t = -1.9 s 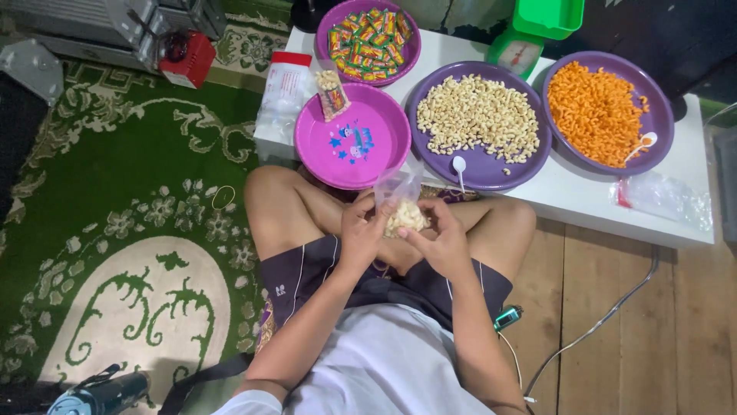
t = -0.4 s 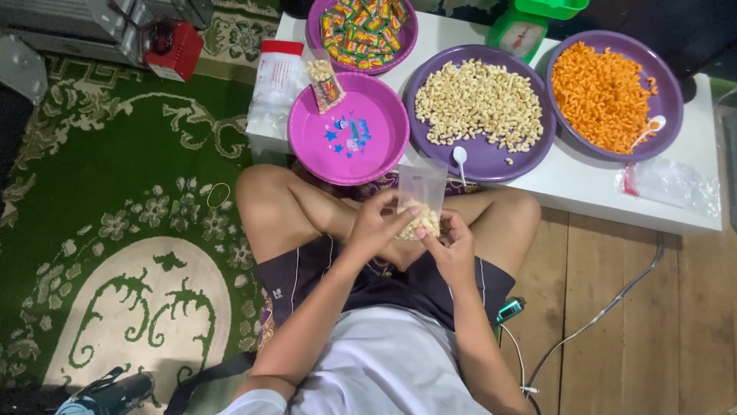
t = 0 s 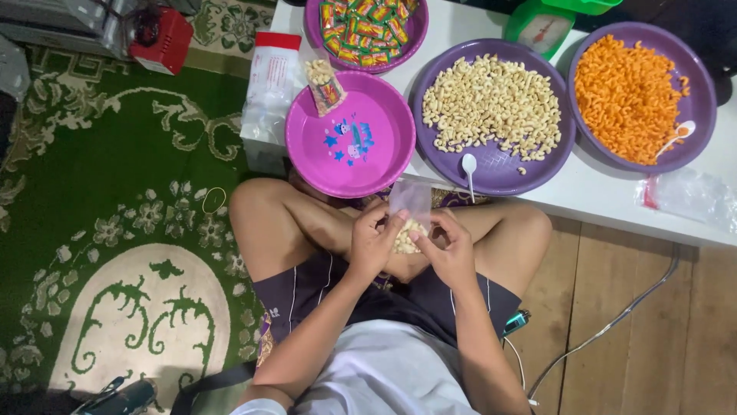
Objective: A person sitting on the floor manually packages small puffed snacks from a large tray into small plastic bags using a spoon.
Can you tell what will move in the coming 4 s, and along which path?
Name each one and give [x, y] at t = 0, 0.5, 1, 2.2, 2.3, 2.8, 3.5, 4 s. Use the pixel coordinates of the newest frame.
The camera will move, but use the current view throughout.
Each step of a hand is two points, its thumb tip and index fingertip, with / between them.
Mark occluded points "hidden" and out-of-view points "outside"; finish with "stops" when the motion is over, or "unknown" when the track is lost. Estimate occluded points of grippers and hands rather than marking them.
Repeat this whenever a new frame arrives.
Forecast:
small clear plastic bag of pale puffed snacks: [409, 221] [409, 220] [414, 229] [407, 243] [406, 243] [404, 239] [404, 218] [391, 201]
left hand: [406, 213]/[403, 223] [408, 214]/[405, 221] [404, 217]/[406, 220] [390, 234]/[398, 236] [391, 235]/[397, 236] [394, 224]/[401, 215] [388, 231]/[394, 221] [379, 203]/[380, 197]
right hand: [409, 235]/[417, 221] [412, 226]/[421, 223] [418, 221]/[420, 221] [429, 225]/[429, 226] [428, 226]/[428, 227] [421, 233]/[423, 233] [418, 217]/[418, 218] [405, 193]/[403, 193]

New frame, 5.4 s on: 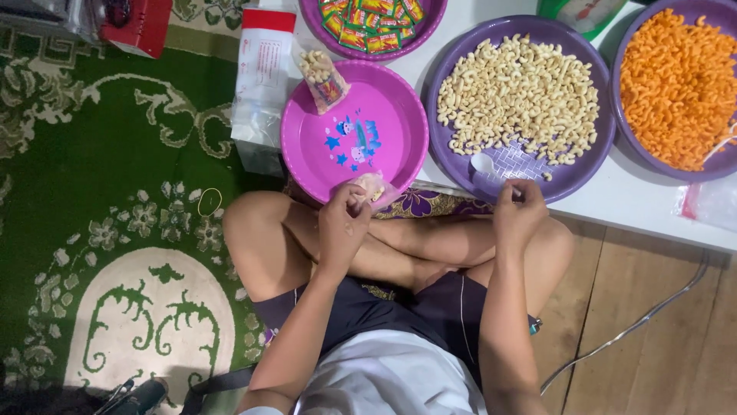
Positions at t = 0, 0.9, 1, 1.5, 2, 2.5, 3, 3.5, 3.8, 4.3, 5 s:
white plastic spoon: [493, 173] [481, 176] [464, 186] [382, 206] [376, 205] [373, 209] [452, 199] [509, 168] [507, 165] [513, 166] [440, 206]
left hand: [367, 207]/[364, 195] [363, 204]/[358, 191] [363, 204]/[359, 193] [356, 205]/[355, 192] [351, 204]/[352, 192] [350, 204]/[350, 193] [349, 200]/[348, 193] [350, 200]/[350, 193] stops
right hand: [507, 188]/[505, 184] [520, 195]/[516, 188] [508, 200]/[502, 193] [398, 214]/[385, 209] [381, 210]/[374, 204] [382, 218]/[372, 211] [480, 210]/[472, 212] [527, 177]/[524, 171] [525, 178]/[521, 169] [536, 182]/[532, 174] [472, 214]/[462, 206]

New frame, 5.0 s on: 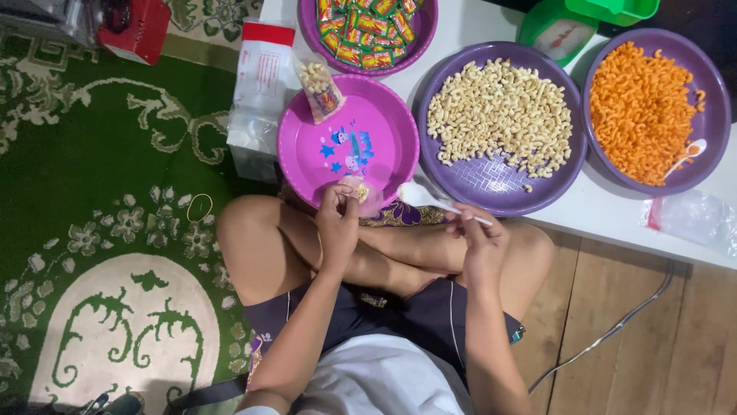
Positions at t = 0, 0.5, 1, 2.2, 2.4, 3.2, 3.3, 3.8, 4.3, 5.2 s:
white plastic spoon: [438, 204] [389, 206] [485, 181] [443, 188] [403, 198] [384, 204] [412, 202] [485, 179] [487, 174] [376, 203]
right hand: [466, 213]/[457, 205] [416, 233]/[403, 225] [504, 192]/[498, 187] [472, 195]/[463, 190] [420, 209]/[414, 205] [401, 211]/[393, 208] [437, 210]/[432, 215] [501, 188]/[497, 182] [510, 189]/[506, 182] [385, 212]/[374, 206]

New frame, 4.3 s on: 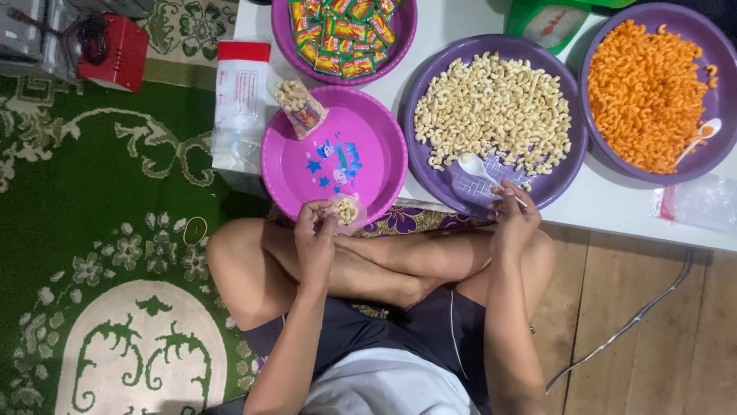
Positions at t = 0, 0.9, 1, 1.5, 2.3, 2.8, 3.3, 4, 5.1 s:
white plastic spoon: [485, 174] [362, 219] [362, 220] [362, 220] [458, 181] [465, 176] [466, 177] [360, 211] [361, 217]
right hand: [510, 189]/[506, 181] [372, 228]/[361, 224] [374, 230]/[359, 226] [381, 227]/[369, 223] [478, 192]/[474, 186] [481, 190]/[480, 181] [487, 193]/[485, 183] [381, 234]/[367, 226] [377, 230]/[365, 226]

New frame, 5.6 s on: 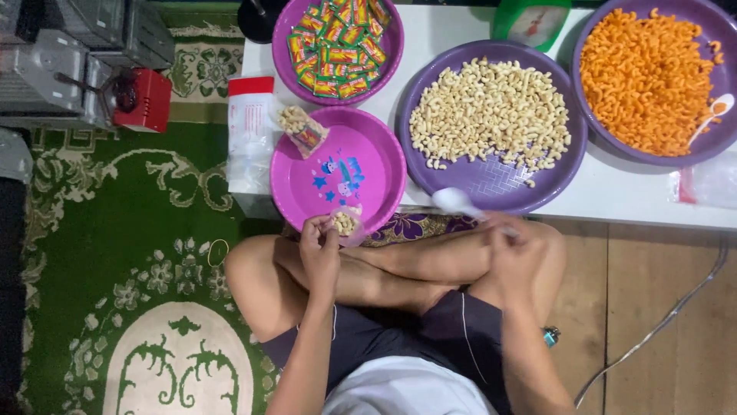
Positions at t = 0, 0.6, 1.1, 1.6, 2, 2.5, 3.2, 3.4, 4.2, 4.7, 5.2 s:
white plastic spoon: [470, 210] [534, 160] [528, 144] [533, 149] [488, 183] [358, 229] [355, 232] [355, 239] [361, 227] [466, 211] [527, 178]
right hand: [496, 230]/[485, 223] [542, 162]/[537, 157] [545, 157]/[539, 149] [555, 162]/[552, 153] [518, 194]/[513, 186] [374, 241]/[358, 233] [365, 242]/[357, 236] [365, 250]/[357, 245] [370, 238]/[360, 231] [498, 228]/[482, 219] [543, 190]/[538, 182]

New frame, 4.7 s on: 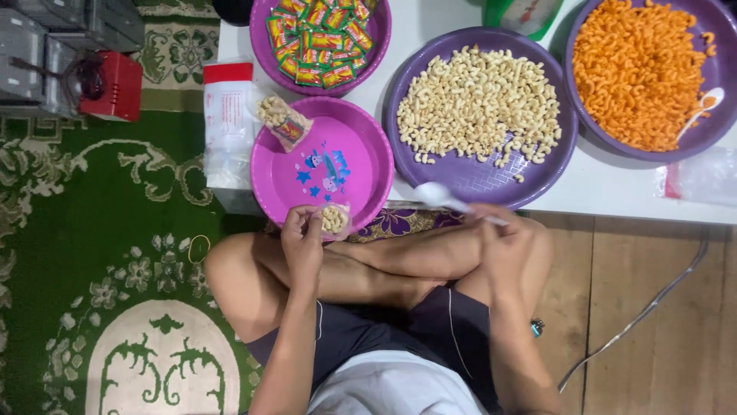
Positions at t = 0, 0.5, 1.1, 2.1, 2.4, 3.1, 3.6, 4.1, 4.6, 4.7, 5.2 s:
white plastic spoon: [454, 204] [517, 167] [515, 169] [349, 225] [342, 222] [509, 188] [506, 173] [507, 174] [509, 174] [509, 174] [464, 189]
right hand: [486, 222]/[470, 212] [533, 180]/[528, 171] [540, 183]/[536, 174] [364, 232]/[355, 230] [352, 232]/[343, 227] [528, 197]/[520, 192] [525, 183]/[519, 177] [530, 186]/[526, 178] [534, 186]/[530, 179] [534, 187]/[530, 180] [495, 197]/[488, 188]

